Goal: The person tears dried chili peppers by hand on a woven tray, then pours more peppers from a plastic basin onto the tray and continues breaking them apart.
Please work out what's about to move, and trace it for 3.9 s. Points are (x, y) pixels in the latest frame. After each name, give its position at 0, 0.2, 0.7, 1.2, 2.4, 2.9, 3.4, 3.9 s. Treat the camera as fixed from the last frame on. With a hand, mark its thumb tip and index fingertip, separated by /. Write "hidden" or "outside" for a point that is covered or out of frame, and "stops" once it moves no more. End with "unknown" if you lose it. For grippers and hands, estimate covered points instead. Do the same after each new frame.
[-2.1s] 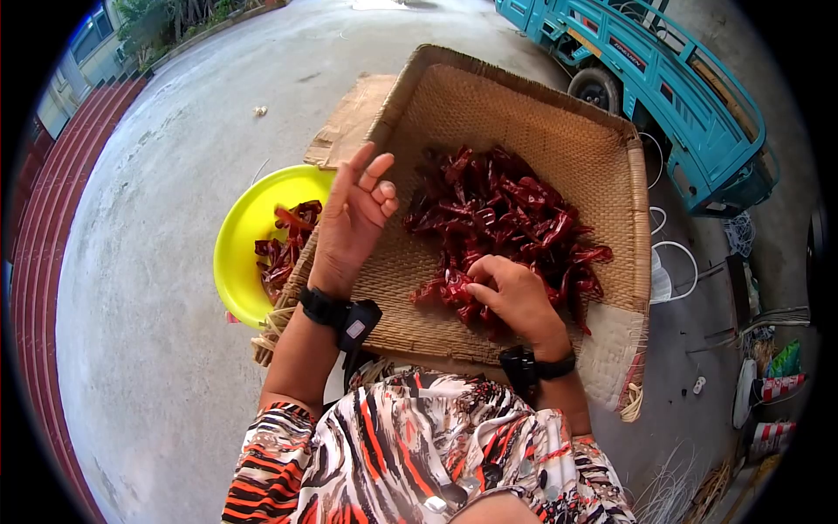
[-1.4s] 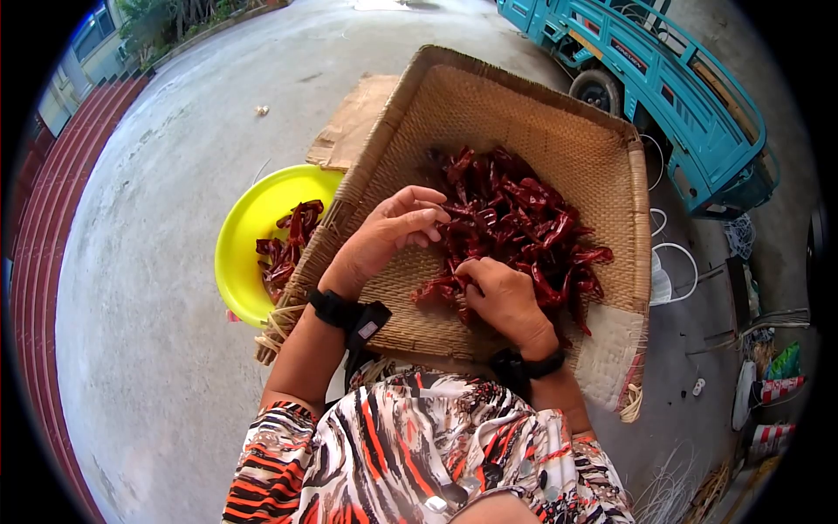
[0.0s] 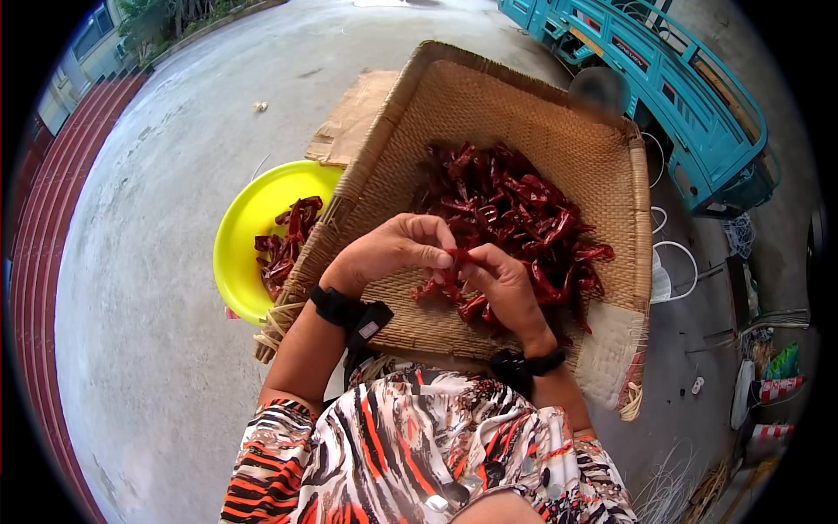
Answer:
dried red chili pepper: (456, 259) (458, 246) (293, 158) hidden hidden hidden hidden hidden
dried red chili pepper: hidden hidden (481, 267) (486, 271) (464, 260) (304, 140) hidden hidden
dried red chili pepper: hidden hidden hidden hidden hidden hidden (495, 267) (475, 251)
left hand: (449, 257)/(450, 254) (444, 237)/(446, 233) (257, 180)/(290, 161) (404, 186)/(411, 184) (449, 257)/(453, 262) (298, 164)/(318, 164) (397, 182)/(403, 181) (464, 259)/(463, 253)
right hand: (464, 267)/(459, 259) (470, 260)/(466, 247) (510, 286)/(501, 272) (509, 294)/(503, 285) (480, 261)/(480, 248) (497, 267)/(498, 248) (495, 273)/(494, 257) (481, 261)/(483, 249)

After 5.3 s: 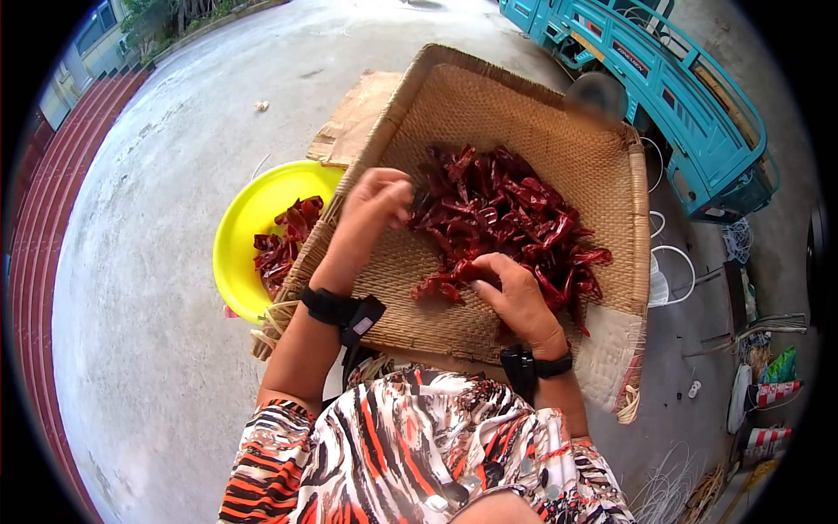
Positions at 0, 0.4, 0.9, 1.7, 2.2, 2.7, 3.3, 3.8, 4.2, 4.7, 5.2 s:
pile of dried red chili peppers: (508, 225) (508, 225) (508, 225) (500, 241) (501, 253) (504, 274) (496, 275) stops
dried red chili pepper: (474, 274) (467, 261) (465, 259) hidden hidden hidden hidden hidden hidden hidden hidden
dried red chili pepper: hidden hidden hidden (565, 159) (565, 159) (565, 159) (540, 174) (460, 185) (289, 150) hidden hidden
dried red chili pepper: hidden hidden hidden hidden hidden hidden hidden hidden hidden (422, 192) (401, 185)
left hand: (405, 185)/(404, 178) (452, 259)/(448, 248) (450, 258)/(447, 261) (275, 181)/(272, 181) (422, 232)/(421, 213) (422, 240)/(424, 223) (425, 233)/(427, 222) (425, 199)/(432, 206) (297, 173)/(315, 175) (390, 166)/(384, 162) (382, 165)/(385, 170)
right hand: (477, 286)/(476, 267) (461, 274)/(466, 252) (456, 276)/(460, 252) (486, 183)/(488, 169) (453, 178)/(453, 161) (455, 212)/(460, 206) (533, 177)/(528, 174) (426, 215)/(436, 190) (441, 198)/(426, 185) (422, 204)/(427, 188) (416, 178)/(420, 171)

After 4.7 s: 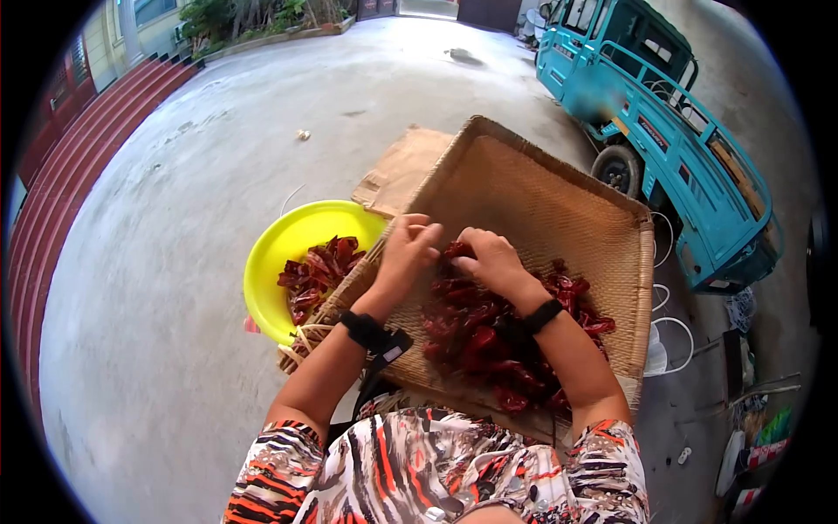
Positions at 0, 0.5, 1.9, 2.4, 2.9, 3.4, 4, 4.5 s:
dried red chili pepper: (457, 252) (442, 244) hidden hidden hidden hidden hidden hidden
dried red chili pepper: hidden hidden (467, 257) (346, 204) hidden hidden hidden hidden
dried red chili pepper: hidden hidden hidden hidden (449, 277) (473, 265) (438, 228) hidden
left hand: (436, 225)/(429, 220) (430, 223)/(431, 228) (458, 269)/(457, 272) (345, 216)/(357, 216) (433, 249)/(434, 244) (460, 273)/(463, 271) (423, 235)/(426, 233) (426, 243)/(422, 238)
right hand: (456, 262)/(462, 249) (456, 239)/(458, 232) (482, 248)/(472, 252) (457, 278)/(462, 264) (454, 278)/(451, 268) (493, 253)/(488, 247) (468, 259)/(467, 252) (445, 294)/(450, 282)

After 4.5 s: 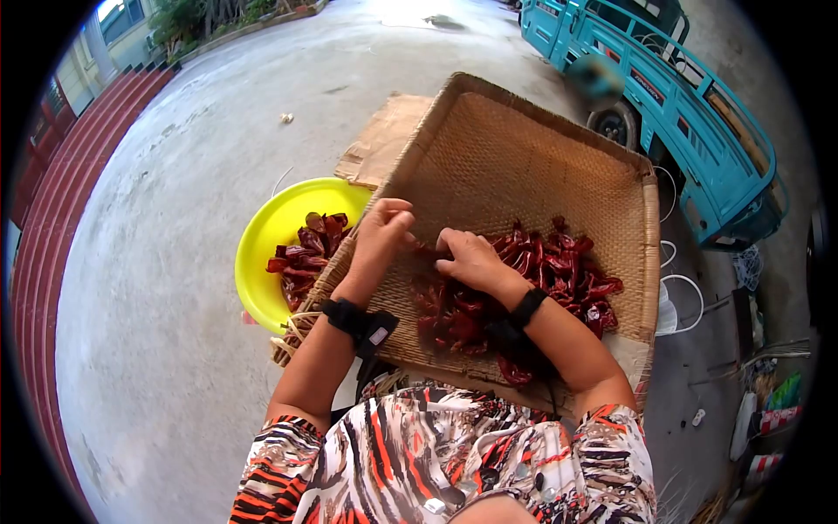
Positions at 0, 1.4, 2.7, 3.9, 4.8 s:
left hand: (411, 212)/(408, 207) (318, 194)/(303, 189) (459, 256)/(460, 253) (486, 296)/(492, 281) (455, 270)/(457, 249)
right hand: (439, 263)/(443, 250) (512, 303)/(507, 278) (497, 277)/(500, 268) (521, 277)/(510, 270) (491, 331)/(487, 311)

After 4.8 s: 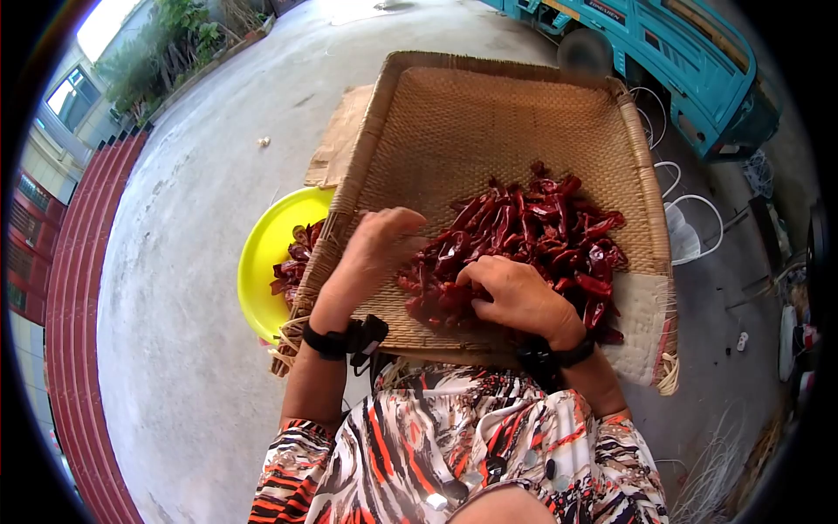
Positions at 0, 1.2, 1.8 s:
left hand: (422, 246)/(420, 224) (316, 202)/(302, 185) (387, 252)/(379, 239)
right hand: (477, 300)/(467, 280) (486, 247)/(482, 226) (469, 263)/(465, 244)

